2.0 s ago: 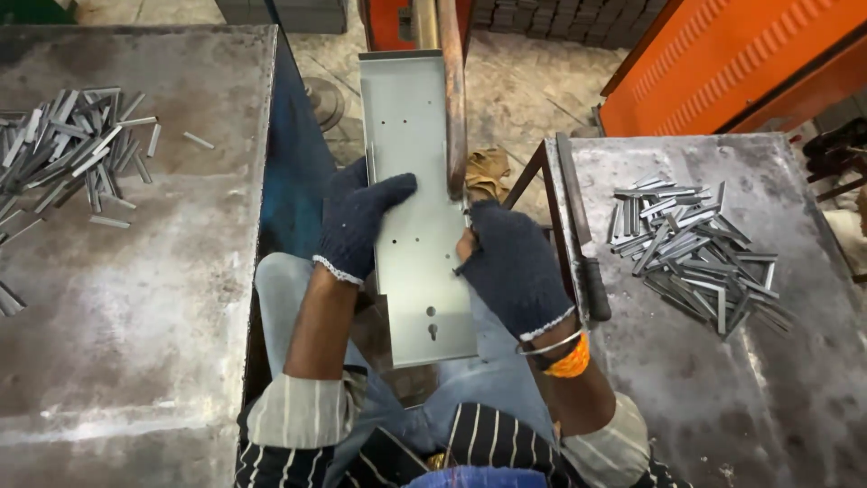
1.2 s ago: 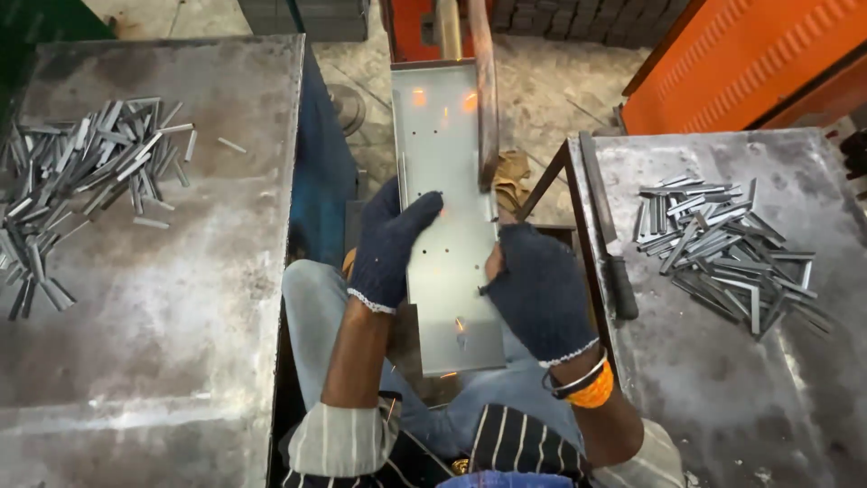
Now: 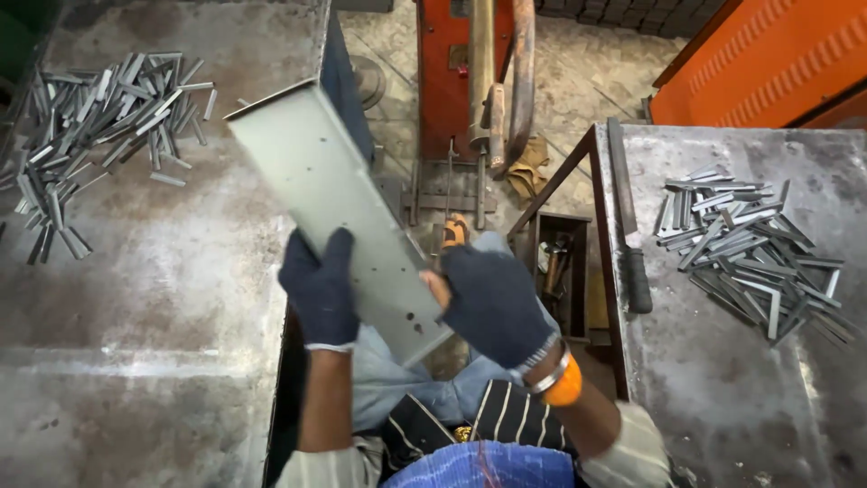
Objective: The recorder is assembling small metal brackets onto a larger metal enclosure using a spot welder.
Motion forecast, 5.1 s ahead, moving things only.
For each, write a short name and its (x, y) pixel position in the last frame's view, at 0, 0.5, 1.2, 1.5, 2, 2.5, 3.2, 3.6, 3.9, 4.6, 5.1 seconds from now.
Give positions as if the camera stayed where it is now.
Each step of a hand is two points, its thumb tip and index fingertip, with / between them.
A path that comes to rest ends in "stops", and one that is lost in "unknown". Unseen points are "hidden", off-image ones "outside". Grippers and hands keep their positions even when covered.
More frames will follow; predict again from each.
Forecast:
grey metal enclosure panel: (341, 224) (177, 425) (61, 484) (61, 484) (61, 484) hidden hidden hidden hidden hidden hidden
grey metal enclosure panel: hidden hidden (139, 288) (200, 282) (258, 280) (247, 199) (479, 283) (486, 278) (511, 263) (530, 281) (515, 276)
small flat metal spacer: hidden (371, 308) (321, 334) (333, 326) (363, 304) (424, 281) hidden hidden hidden hidden (545, 267)
small metal bracket: hidden hidden hidden hidden hidden hidden hidden hidden hidden (640, 251) (620, 250)
left hand: (344, 232)/(335, 223) (181, 426)/(169, 417) (195, 295)/(152, 282) (247, 286)/(238, 285) (298, 277)/(229, 246) (273, 201)/(244, 194) (465, 252)/(468, 247) (478, 257)/(474, 247) (504, 246)/(500, 232) (519, 260)/(518, 257) (510, 272)/(507, 262)
right hand: (431, 272)/(453, 277) (384, 313)/(385, 308) (323, 338)/(323, 334) (335, 330)/(335, 326) (369, 307)/(366, 301) (427, 287)/(423, 288) (662, 246)/(668, 255) (669, 253)/(687, 252) (666, 256)/(680, 258) (643, 266)/(658, 268) (552, 271)/(556, 270)

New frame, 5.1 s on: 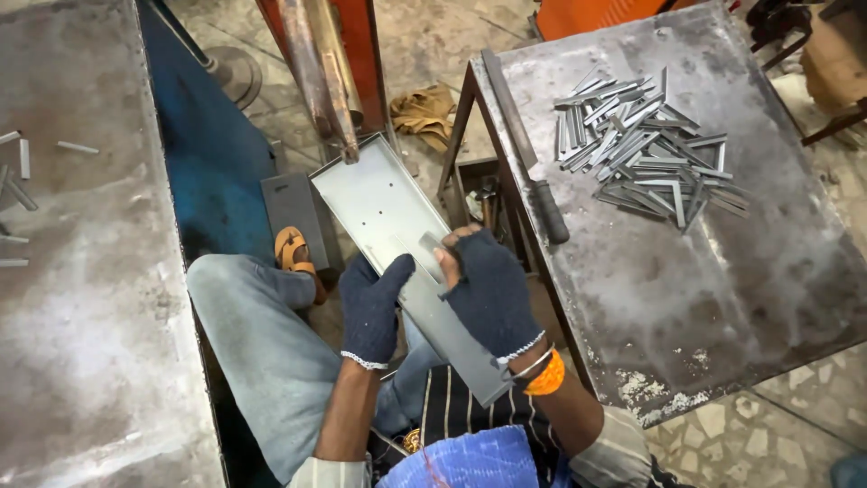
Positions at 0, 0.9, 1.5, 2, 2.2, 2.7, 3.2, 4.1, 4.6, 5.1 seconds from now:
grey metal enclosure panel: (410, 264) (437, 275) (417, 243) (358, 250) (338, 250) (333, 244) (340, 251) (314, 205) (306, 174) (310, 186)
small metal bracket: (517, 199) (459, 217) (472, 206) (401, 197) (377, 193) (364, 184) (367, 187) (355, 170) (353, 151) (354, 159)
left hand: (406, 260)/(405, 248) (424, 271)/(422, 250) (414, 256)/(346, 187) (349, 254)/(310, 206) (325, 250)/(284, 204) (315, 242)/(270, 196) (320, 248)/(286, 201) (289, 192)/(256, 138) (280, 163)/(251, 108) (285, 167)/(262, 109)
right hand: (440, 251)/(446, 247) (474, 263)/(469, 225) (470, 246)/(468, 187) (406, 245)/(415, 245) (382, 227)/(397, 235) (369, 216)/(384, 224) (370, 221)/(389, 227) (371, 220)/(373, 204) (366, 203)/(377, 204) (363, 205)/(375, 209)

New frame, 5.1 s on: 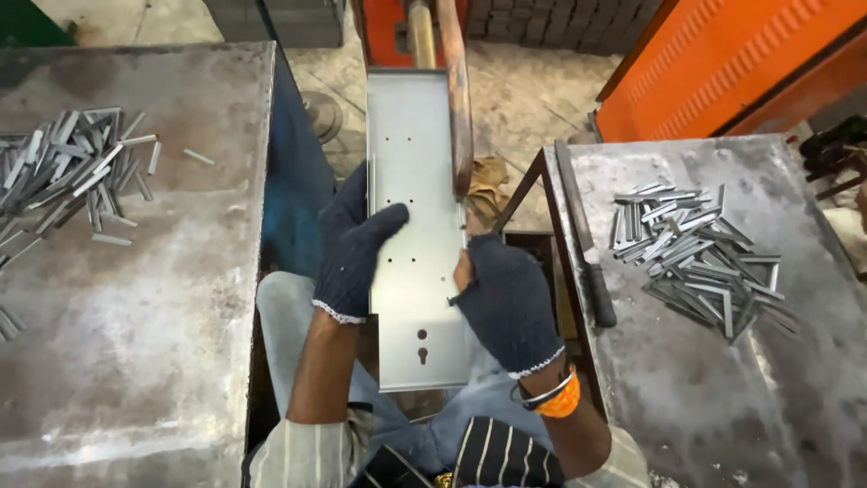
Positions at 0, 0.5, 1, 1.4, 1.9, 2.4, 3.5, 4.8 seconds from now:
grey metal enclosure panel: (419, 230) (418, 233) (419, 233) (421, 237) (417, 259) (422, 276) (295, 306) outside
small metal bracket: (462, 214) (462, 217) (466, 221) (465, 229) (460, 235) (467, 248) (327, 267) hidden
left hand: (402, 211)/(392, 158) (402, 217)/(392, 164) (404, 219)/(392, 162) (404, 227)/(389, 174) (403, 243)/(387, 190) (406, 257)/(393, 205) (291, 324)/(239, 282) outside
right hand: (461, 256)/(470, 261) (459, 271)/(469, 276) (462, 269)/(472, 269) (466, 279)/(471, 230) (464, 293)/(468, 240) (465, 322)/(469, 258) (366, 331)/(388, 332) (262, 419)/(280, 437)

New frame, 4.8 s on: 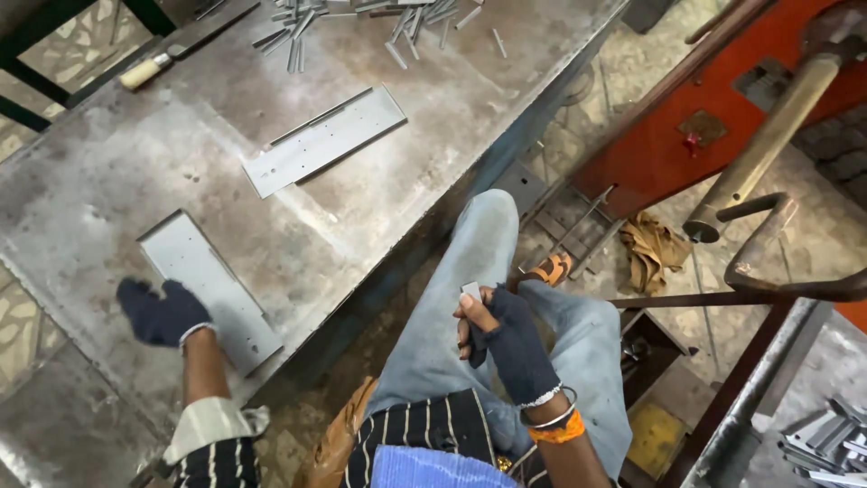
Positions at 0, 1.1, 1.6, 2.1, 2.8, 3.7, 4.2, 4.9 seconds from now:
grey metal enclosure panel: (325, 141) (395, 214) (519, 234) (628, 361) (626, 371) (612, 357) (632, 355) (637, 360)
small flat metal spacer: (471, 296) (542, 294) (681, 375) hidden hidden hidden hidden (729, 374)
small metal bracket: hidden hidden hidden hidden hidden hidden outside (804, 446)
left hand: (167, 283)/(132, 280) (425, 216)/(385, 168) (541, 208)/(540, 197) (664, 331)/(662, 322) (673, 351)/(664, 340) (652, 342)/(646, 329) (663, 349)/(660, 336) (656, 364)/(653, 354)
right hand: (469, 296)/(462, 319) (539, 294)/(524, 308) (686, 367)/(665, 370) (829, 480)/outside outside outside outside (727, 381)/(737, 369)

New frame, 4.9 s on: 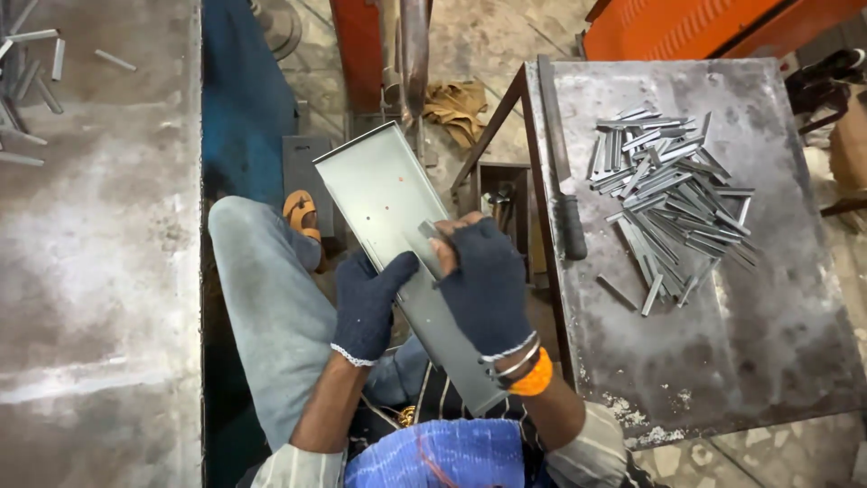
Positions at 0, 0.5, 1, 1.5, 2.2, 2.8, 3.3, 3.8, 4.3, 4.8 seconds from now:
grey metal enclosure panel: (409, 266) (402, 271) (382, 261) (376, 224) (385, 224) (363, 146) (366, 142) (369, 172) (274, 214) (200, 241)
small flat metal spacer: (432, 236) (457, 249) hidden hidden hidden hidden hidden hidden hidden (274, 252)
small metal bracket: (543, 229) (440, 233) (425, 221) (419, 169) (425, 160) (412, 133) (412, 136) (415, 148) (318, 168) (237, 194)
left hand: (409, 263)/(410, 252) (404, 269)/(404, 256) (395, 274)/(381, 250) (370, 202)/(362, 180) (374, 191)/(371, 162) (350, 107)/(353, 83) (356, 107)/(359, 81) (357, 149)/(356, 126) (265, 209)/(248, 168) (184, 236)/(176, 214)
right hand: (434, 243)/(434, 227) (457, 252)/(470, 224) (433, 255)/(431, 210) (420, 200)/(428, 202) (421, 201)/(434, 204) (419, 178)/(430, 176) (415, 183)/(420, 166) (422, 212)/(424, 189) (309, 217)/(351, 229) (290, 284)/(315, 290)

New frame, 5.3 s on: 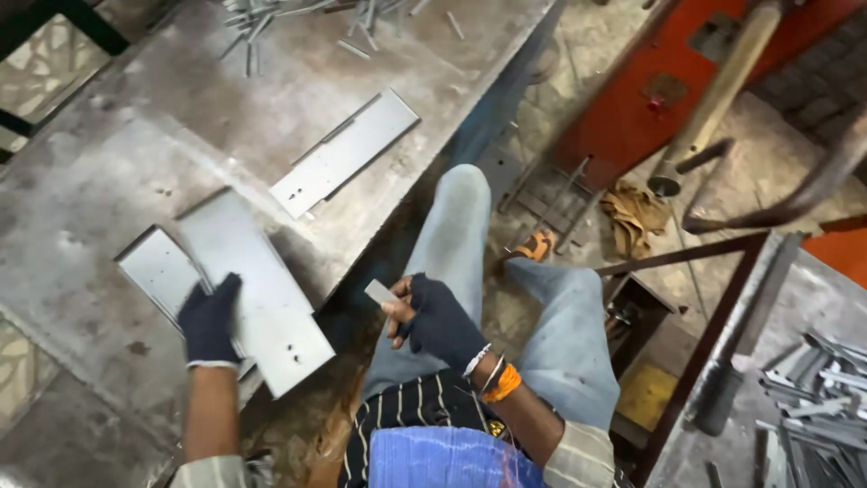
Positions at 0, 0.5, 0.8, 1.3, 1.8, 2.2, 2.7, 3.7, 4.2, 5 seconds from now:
grey metal enclosure panel: (255, 291) (182, 284) (182, 284) (182, 284) (182, 284) hidden hidden hidden hidden hidden
grey metal enclosure panel: (344, 153) (344, 153) (338, 154) (367, 203) (477, 172) (570, 270) (595, 291) (598, 297) (596, 297) (607, 285)
small flat metal spacer: (385, 296) (387, 260) (405, 223) (417, 229) (572, 257) hidden hidden hidden (716, 320) (672, 287)
small metal bracket: (714, 474) (714, 474) (714, 474) (714, 474) (714, 474) (714, 474) (744, 450) (778, 434) (805, 422) (805, 422)
left hand: (234, 279)/(225, 279) (302, 203)/(270, 176) (370, 177)/(323, 125) (388, 220)/(339, 174) (466, 182)/(467, 158) (565, 238)/(566, 236) (580, 261)/(583, 258) (585, 284)/(587, 271) (588, 293)/(585, 280) (596, 284)/(588, 272)
right hand: (387, 303)/(391, 305) (390, 265)/(393, 265) (407, 223)/(407, 223) (420, 227)/(419, 228) (577, 258)/(562, 264) (686, 367)/(695, 384) (729, 454)/(746, 476) (711, 405)/(736, 428) (715, 330)/(717, 331) (660, 297)/(699, 280)

